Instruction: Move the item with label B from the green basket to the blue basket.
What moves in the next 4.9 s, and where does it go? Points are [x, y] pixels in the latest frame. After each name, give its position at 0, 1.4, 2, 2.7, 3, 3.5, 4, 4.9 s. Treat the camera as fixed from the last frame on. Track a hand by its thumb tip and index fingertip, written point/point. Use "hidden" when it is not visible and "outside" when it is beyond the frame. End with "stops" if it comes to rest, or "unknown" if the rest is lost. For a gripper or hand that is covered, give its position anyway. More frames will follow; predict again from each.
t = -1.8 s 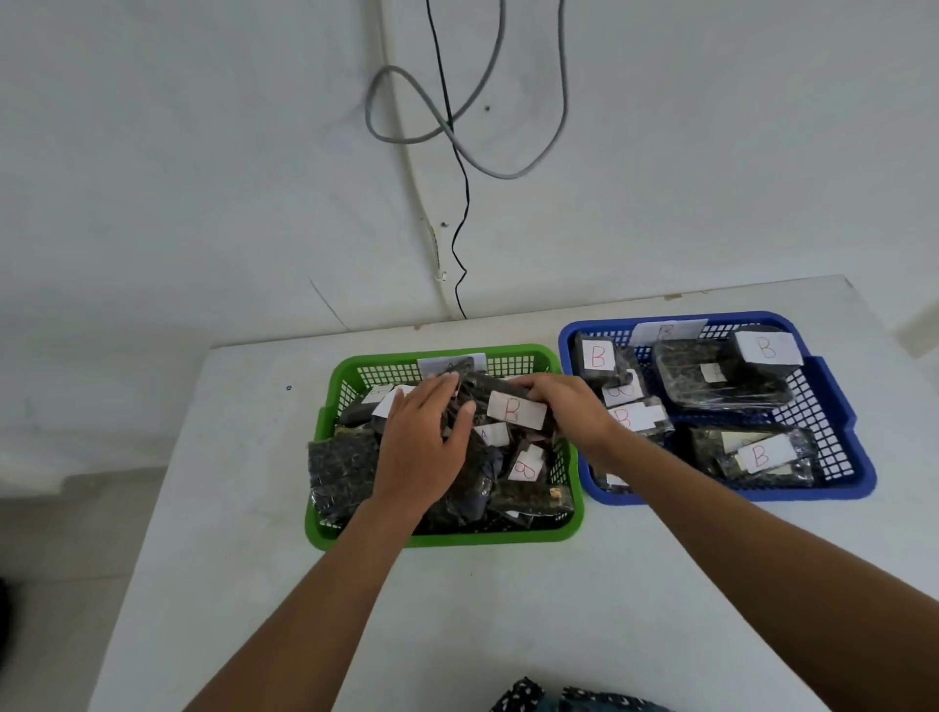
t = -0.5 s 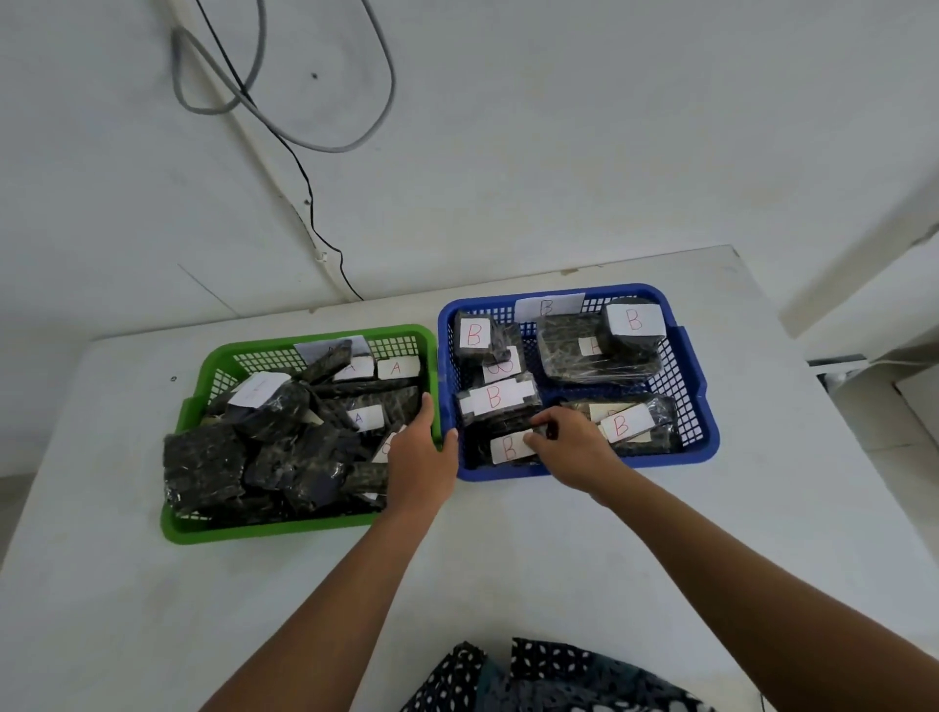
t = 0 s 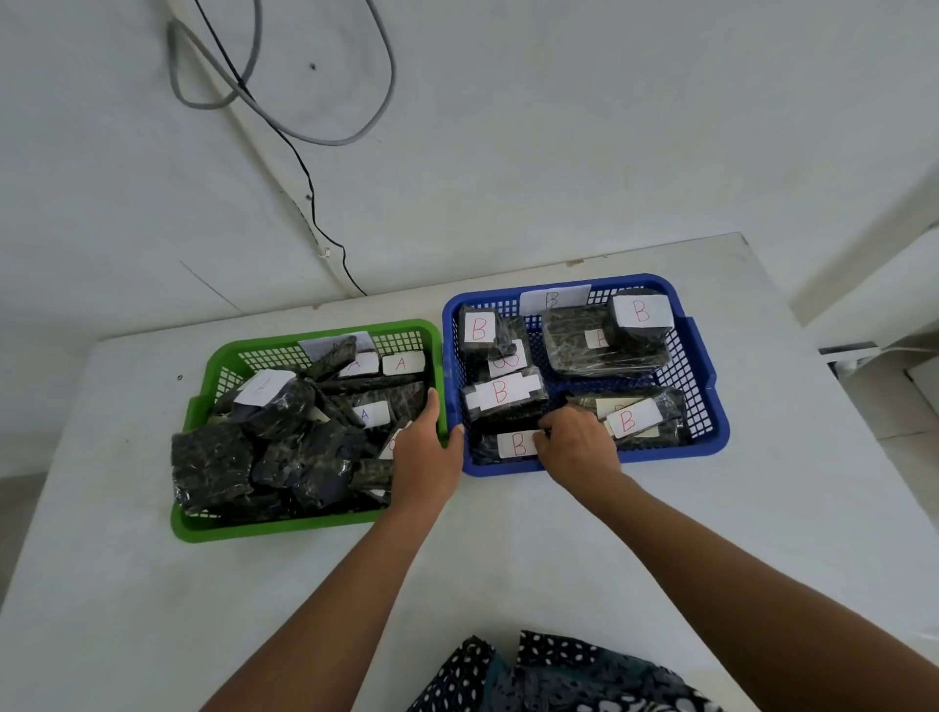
slim black packet with white B label: [332, 360] [323, 369] [381, 340] [593, 366] [582, 329] [571, 331] [580, 332] [594, 333]
left hand: [457, 422]/[427, 384] [292, 383]/[279, 359] [338, 330]/[339, 322] [470, 383]/[434, 359] [454, 384]/[424, 359] [454, 386]/[425, 362] [454, 385]/[422, 360] [235, 398]/[238, 383]
right hand: [538, 430]/[541, 429] [336, 391]/[330, 362] [426, 325]/[400, 321] [620, 363]/[618, 348] [607, 340]/[596, 325] [568, 366]/[568, 342] [559, 348]/[558, 317] [258, 383]/[274, 361]

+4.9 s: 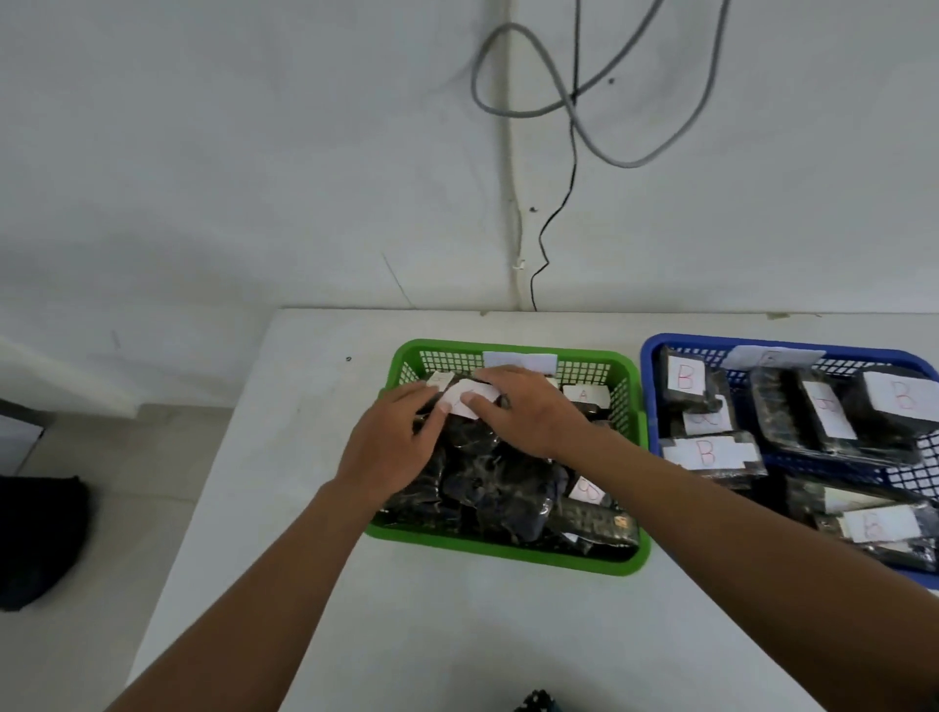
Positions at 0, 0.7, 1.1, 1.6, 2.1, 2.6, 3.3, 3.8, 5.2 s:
dark olive rectangular packet with white B label: [436, 382] [436, 382] [425, 392] [430, 371] [438, 336] [657, 379] [886, 501] [892, 514] [918, 528]
left hand: [443, 404]/[437, 386] [386, 394]/[394, 390] [383, 395]/[392, 390] [385, 394]/[389, 384] [421, 329]/[421, 312] [631, 369]/[624, 374] [864, 483]/[831, 472] [882, 495]/[827, 442] [804, 448]/[771, 400]
right hand: [468, 394]/[474, 371] [427, 363]/[455, 373] [429, 381]/[460, 377] [436, 380]/[465, 374] [448, 328]/[441, 302] [764, 369]/[757, 358] outside outside outside

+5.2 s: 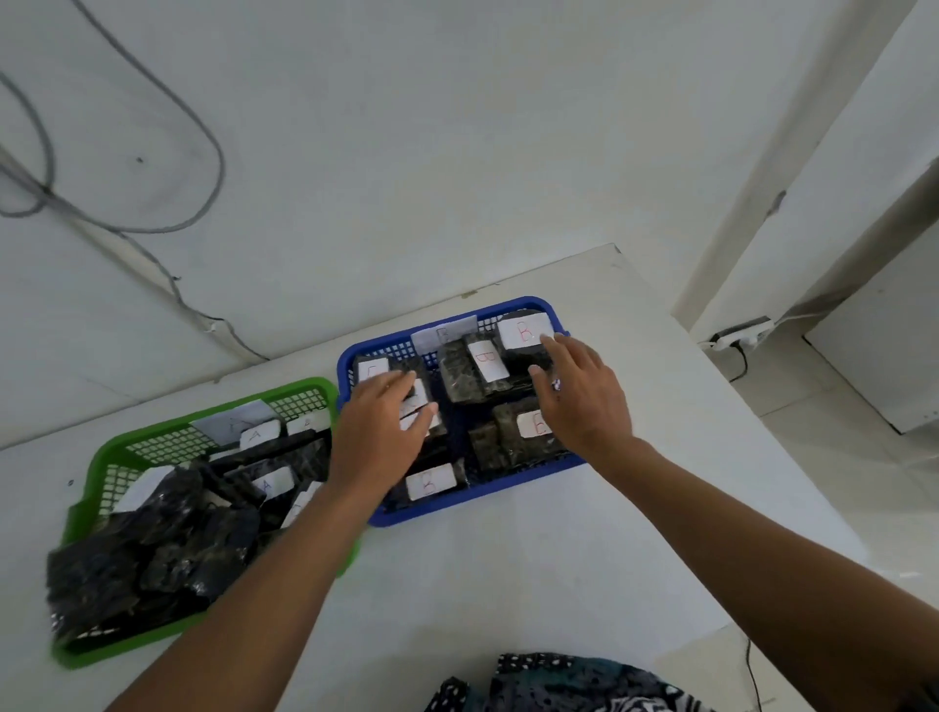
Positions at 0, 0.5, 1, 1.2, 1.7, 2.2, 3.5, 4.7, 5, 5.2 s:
round black packet with white A label: [154, 498] [154, 498] [166, 491] [175, 491] [126, 465] stops
wide black packet with large white B label: [205, 552] [205, 552] [205, 552] [211, 553] [190, 480] [199, 442] [413, 467] [403, 465] stops
left hand: [432, 404]/[409, 375] [229, 487]/[197, 448] [162, 528]/[150, 478] [161, 539]/[151, 486] [180, 491]/[182, 479] [190, 453]/[204, 450] [359, 473]/[331, 430] [216, 489]/[194, 449] [206, 509]/[188, 473] [204, 511]/[189, 480]
right hand: [536, 370]/[547, 339] [301, 444]/[298, 397] [211, 548]/[237, 497] [214, 542]/[225, 506] [232, 418]/[244, 443] [259, 438]/[258, 417] [442, 439]/[455, 417] [281, 465]/[280, 423] [296, 469]/[300, 437] [246, 475]/[265, 457]

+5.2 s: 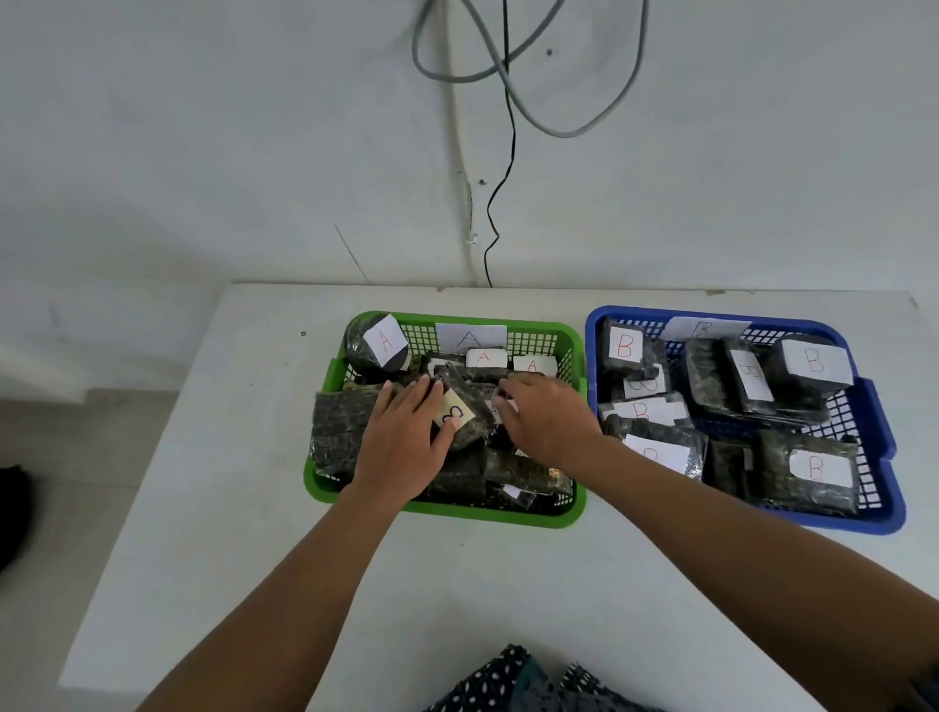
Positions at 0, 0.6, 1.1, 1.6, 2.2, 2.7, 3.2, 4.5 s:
dark packet with yellow B label: [461, 410] [446, 408] [512, 348] [712, 390] [819, 452] [843, 472] [828, 474] [828, 474]
narrow olive packet with white B label: [527, 473] [527, 473] [527, 473] [527, 473] [527, 473] [527, 473] hidden [561, 436]
left hand: [451, 415]/[437, 379] [409, 414]/[403, 383] [473, 358]/[471, 353] [659, 385]/[655, 376] [769, 434]/[763, 407] [808, 459]/[787, 427] [641, 390]/[623, 345] [531, 415]/[522, 393]
right hand: [495, 396]/[501, 384] [439, 402]/[454, 383] [531, 342]/[544, 331] [814, 394]/[811, 382] [897, 436]/[850, 445] [891, 438]/[841, 448] [805, 371]/[804, 344] [565, 414]/[546, 410]

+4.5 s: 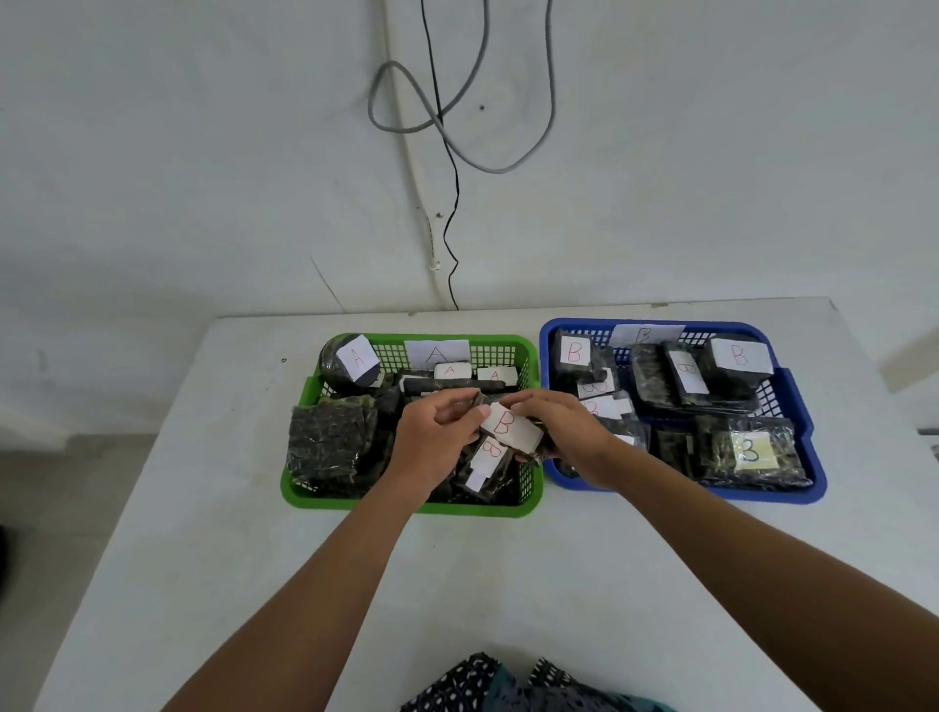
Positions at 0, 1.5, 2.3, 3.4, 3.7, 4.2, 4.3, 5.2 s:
narrow olive packet with white B label: [512, 429] [657, 361] stops
small dark block with white A label: [429, 423] [429, 423] hidden [422, 408] [432, 404] [419, 411] [412, 401] [486, 364]
left hand: [483, 410]/[476, 393] [663, 364]/[654, 369] [522, 385]/[510, 363] [385, 439]/[377, 402] [406, 411]/[407, 388] [407, 409]/[404, 405] [394, 397]/[389, 389] [398, 372]/[390, 350]
right hand: [514, 409]/[498, 406] [768, 350]/[749, 359] [591, 363]/[593, 324] [421, 407]/[436, 391] [440, 385]/[442, 396] [447, 407]/[433, 392] [440, 394]/[434, 385] [490, 359]/[508, 340]

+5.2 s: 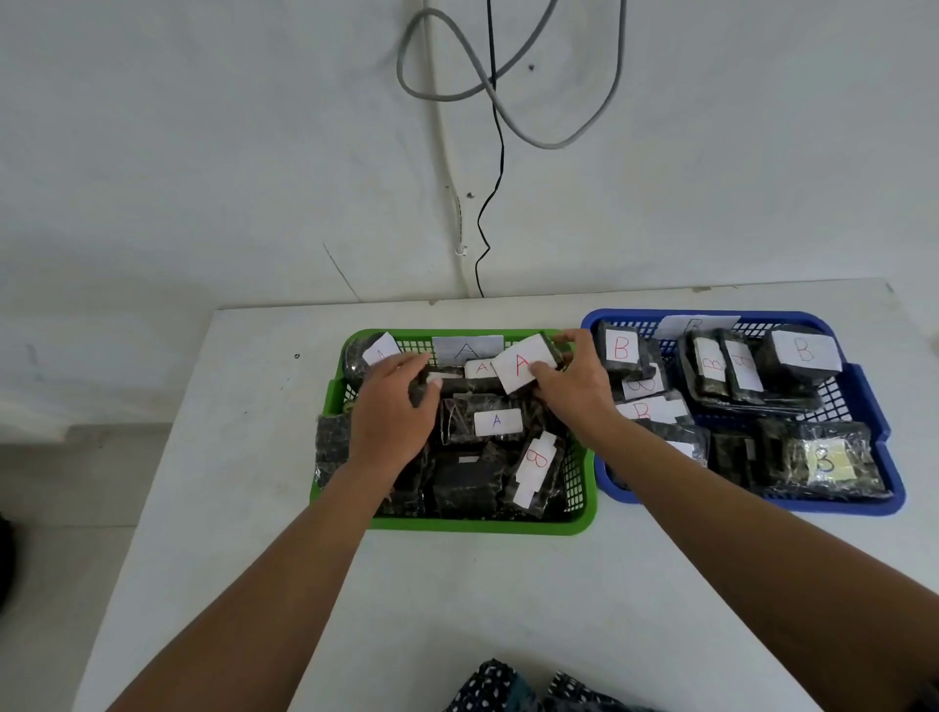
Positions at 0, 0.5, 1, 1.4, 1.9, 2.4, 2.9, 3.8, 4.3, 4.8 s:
thick square dark packet with white B label: [333, 445] [333, 445] [333, 445] [333, 445] [365, 463] [372, 436] [443, 462] [687, 427] [671, 436] [659, 445]
left hand: [435, 378]/[424, 351] [394, 388]/[377, 356] [359, 360]/[358, 334] [344, 377]/[327, 357] [326, 411]/[329, 400] [347, 402]/[363, 412] [429, 412]/[441, 421] [603, 426]/[574, 394] [592, 423]/[570, 394] [589, 421]/[569, 390]
right hand: [535, 360]/[553, 338] [500, 363]/[529, 329] [382, 358]/[399, 334] [401, 385]/[419, 380] [374, 441]/[385, 418] [372, 467]/[374, 435] [455, 429]/[458, 395] [719, 439]/[729, 412] [680, 442]/[708, 414] [667, 450]/[697, 414]

